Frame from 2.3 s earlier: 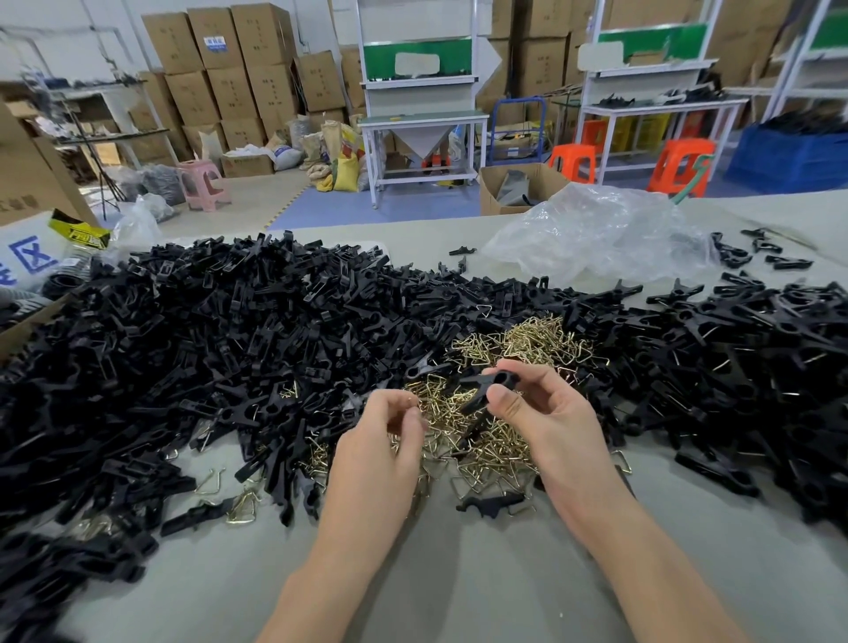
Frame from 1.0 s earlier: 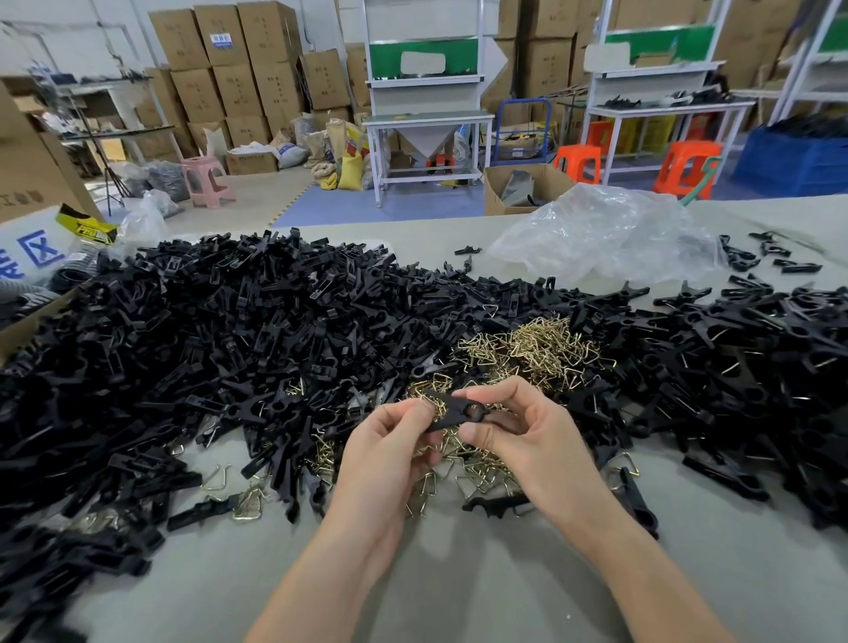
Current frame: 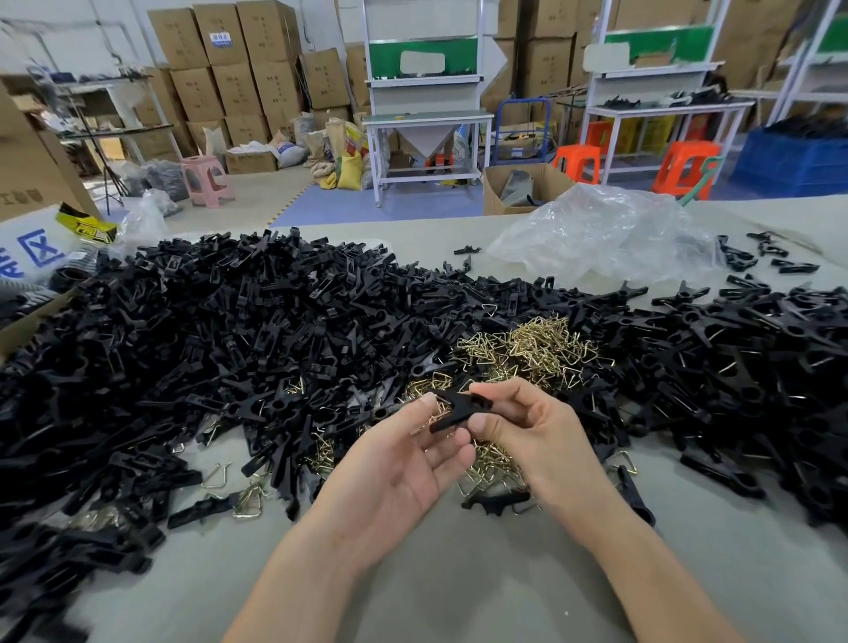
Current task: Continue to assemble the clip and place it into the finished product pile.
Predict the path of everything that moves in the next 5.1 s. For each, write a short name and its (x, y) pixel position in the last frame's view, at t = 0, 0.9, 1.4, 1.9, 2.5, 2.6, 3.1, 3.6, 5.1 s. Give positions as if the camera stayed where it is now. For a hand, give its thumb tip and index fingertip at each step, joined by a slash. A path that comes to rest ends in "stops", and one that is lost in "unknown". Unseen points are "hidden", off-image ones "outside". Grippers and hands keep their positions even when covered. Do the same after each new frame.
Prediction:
black plastic clip: (458, 408) (459, 418) (458, 429) (547, 338) hidden hidden hidden hidden hidden
left hand: (446, 401)/(469, 405) (451, 427)/(451, 407) (456, 440)/(452, 421) (438, 402)/(465, 397) (456, 405)/(474, 396) (431, 361)/(445, 349) (429, 336)/(420, 319) (442, 423)/(442, 380) (441, 403)/(446, 383)
right hand: (463, 421)/(466, 391) (481, 422)/(466, 398) (478, 430)/(465, 411) (570, 348)/(545, 341) (515, 352)/(494, 342) (511, 357)/(489, 345) (506, 366)/(490, 348) (477, 399)/(457, 378) (453, 414)/(457, 386)

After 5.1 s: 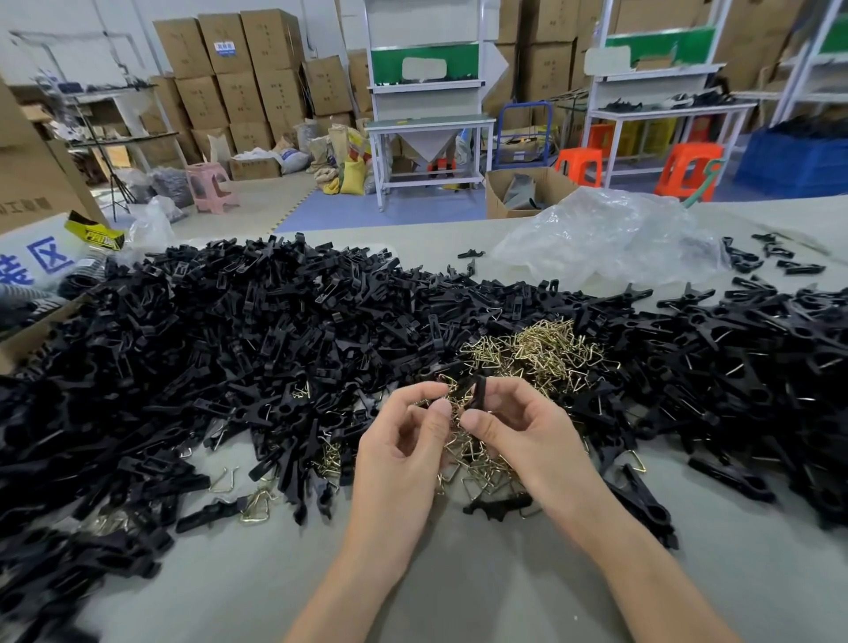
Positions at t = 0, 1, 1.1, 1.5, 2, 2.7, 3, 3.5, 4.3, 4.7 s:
black plastic clip half: hidden (461, 404) (459, 404) (460, 408) (461, 389) (487, 377) (483, 379) (469, 412) (457, 421) (453, 422)
black plastic clip half: hidden (432, 403) (430, 401) (435, 399) (453, 399) (479, 382) (474, 384) (465, 410) (450, 410) (452, 411)
left hand: (447, 407)/(452, 387) (439, 410)/(459, 385) (438, 409)/(458, 384) (443, 410)/(453, 389) (446, 417)/(458, 381) (445, 435)/(442, 419) (436, 430)/(432, 431) (422, 401)/(434, 416) (426, 410)/(432, 428) (436, 400)/(473, 422)
right hand: (460, 417)/(463, 389) (460, 423)/(449, 383) (457, 424)/(447, 383) (457, 424)/(448, 382) (464, 421)/(461, 385) (482, 398)/(489, 369) (479, 398)/(485, 371) (459, 431)/(450, 392) (458, 433)/(442, 399) (465, 429)/(457, 395)

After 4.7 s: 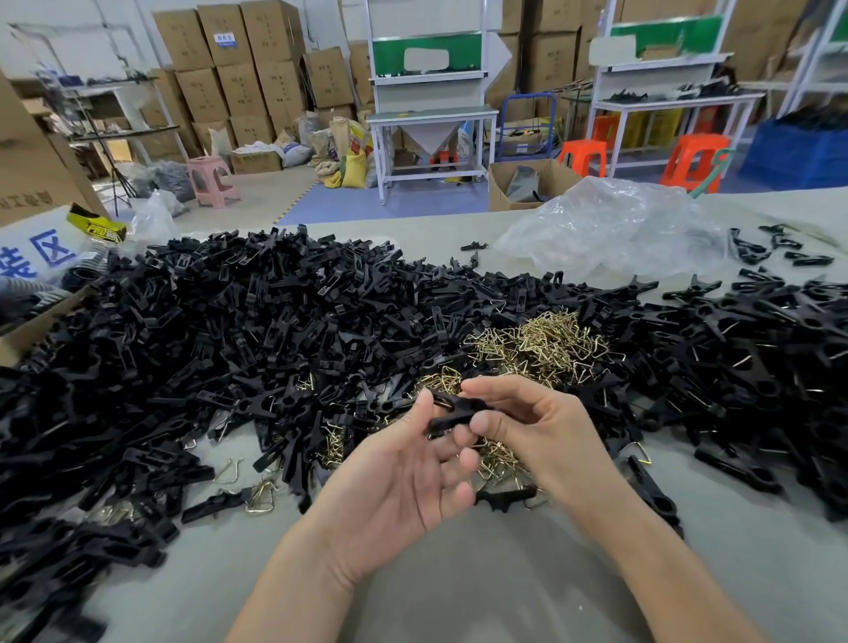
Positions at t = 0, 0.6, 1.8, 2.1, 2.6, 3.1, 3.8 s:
black plastic clip half: (457, 414) (465, 408) (465, 417) (461, 414) outside hidden hidden
black plastic clip half: (456, 403) (462, 400) (453, 413) (453, 407) outside hidden hidden
left hand: (440, 392)/(478, 414) (449, 401)/(467, 390) (460, 416)/(461, 402) (448, 399)/(474, 388) (464, 405)/(494, 398) (416, 342)/(428, 322) (384, 324)/(387, 318)
right hand: (469, 421)/(462, 387) (493, 396)/(478, 354) (492, 402)/(477, 372) (470, 419)/(463, 369) outside/(743, 225) (524, 360)/(507, 342) (521, 371)/(507, 348)

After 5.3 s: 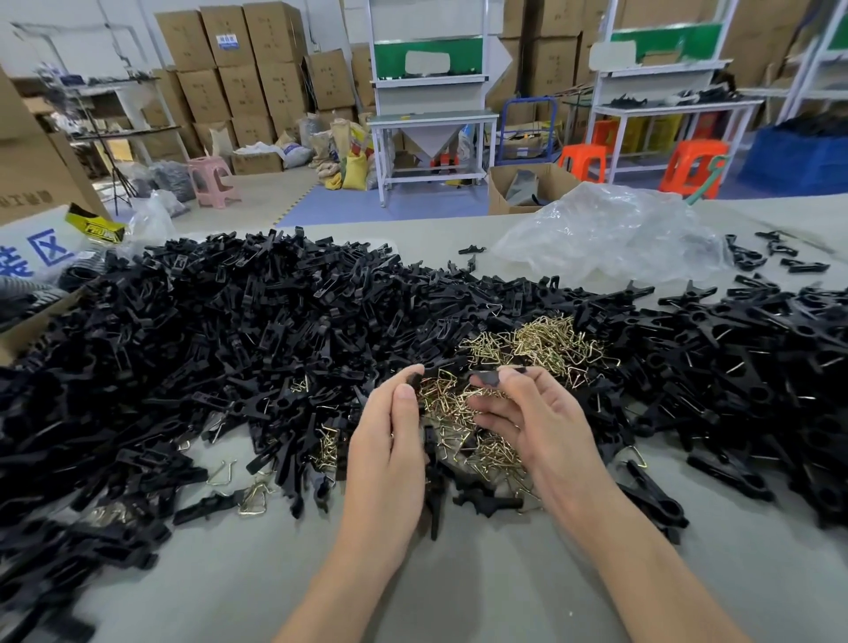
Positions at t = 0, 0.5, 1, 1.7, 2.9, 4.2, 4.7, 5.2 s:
black plastic clip half: (492, 378) (501, 394) (475, 395) (471, 394) (496, 369) (477, 384) (462, 393) (460, 406)
black plastic clip half: (415, 383) (424, 399) (434, 416) (431, 385) (496, 369) (474, 379) (457, 381) (456, 397)
left hand: (406, 388)/(425, 361) (437, 393)/(446, 387) (430, 395)/(443, 363) (428, 392)/(449, 389) (452, 426)/(446, 397) (418, 389)/(430, 392) (411, 391)/(418, 382) (424, 393)/(436, 401)
right hand: (499, 367)/(498, 379) (506, 368)/(481, 365) (467, 407)/(453, 380) (471, 399)/(460, 374) (478, 392)/(475, 370) (470, 401)/(471, 367) (464, 408)/(459, 372) (455, 424)/(452, 394)

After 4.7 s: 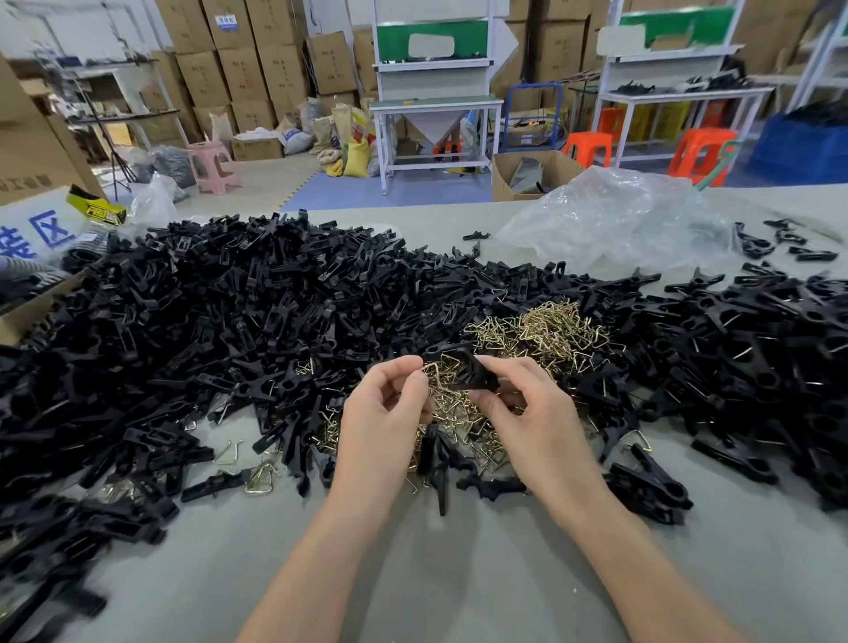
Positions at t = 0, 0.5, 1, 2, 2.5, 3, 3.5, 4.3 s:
black plastic clip half: (469, 375) (466, 388) (466, 390) (452, 390) (452, 392) (462, 399) (454, 391) outside
black plastic clip half: (464, 363) (462, 379) (462, 380) (449, 388) (446, 389) (449, 395) (446, 386) outside
brass wire spring: (439, 370) (446, 383) (450, 393) hidden hidden hidden hidden hidden
left hand: (417, 373)/(425, 364) (431, 375)/(443, 383) (438, 387)/(447, 393) (443, 366)/(463, 389) (436, 385)/(462, 364) (450, 412)/(452, 378) (444, 390)/(458, 364) (448, 384)/(465, 374)
right hand: (471, 390)/(466, 354) (461, 406)/(459, 376) (464, 405)/(458, 373) (453, 405)/(453, 373) (471, 395)/(456, 375) (483, 386)/(477, 353) (475, 389)/(466, 354) outside/(747, 184)

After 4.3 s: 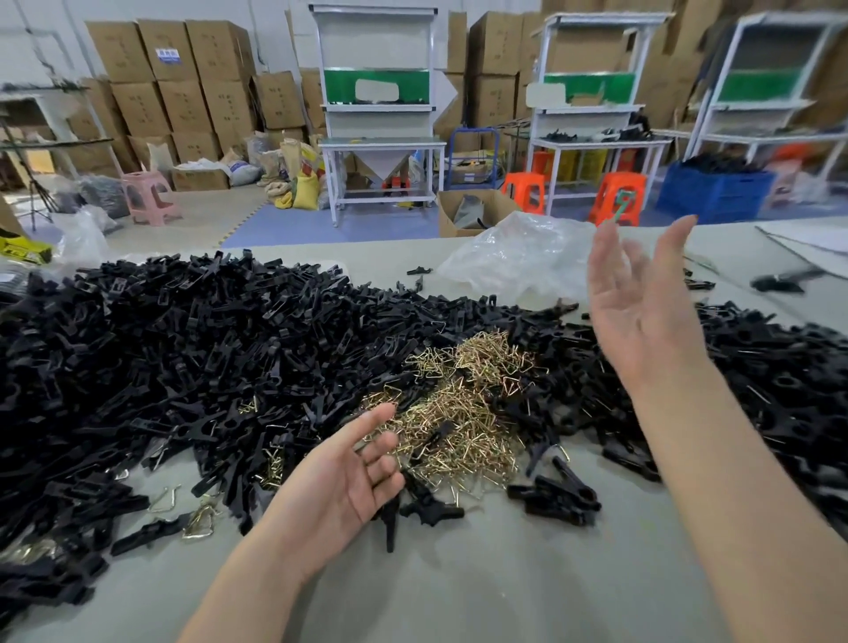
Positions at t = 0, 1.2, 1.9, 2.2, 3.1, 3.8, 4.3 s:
black plastic clip half: hidden (320, 376) (351, 411) (344, 413) (323, 398) (312, 399) (342, 406)
black plastic clip half: hidden hidden hidden hidden (378, 415) (466, 381) (432, 390)
left hand: (386, 413)/(402, 403) (314, 371)/(310, 370) (358, 410)/(364, 388) (357, 407)/(364, 386) (335, 400)/(346, 382) (324, 401)/(326, 382) (359, 407)/(364, 391)
right hand: (682, 220)/(620, 235) (440, 400)/(418, 381) (375, 434)/(372, 413) (375, 431)/(371, 415) (383, 410)/(372, 414) (477, 366)/(477, 337) (448, 392)/(444, 360)

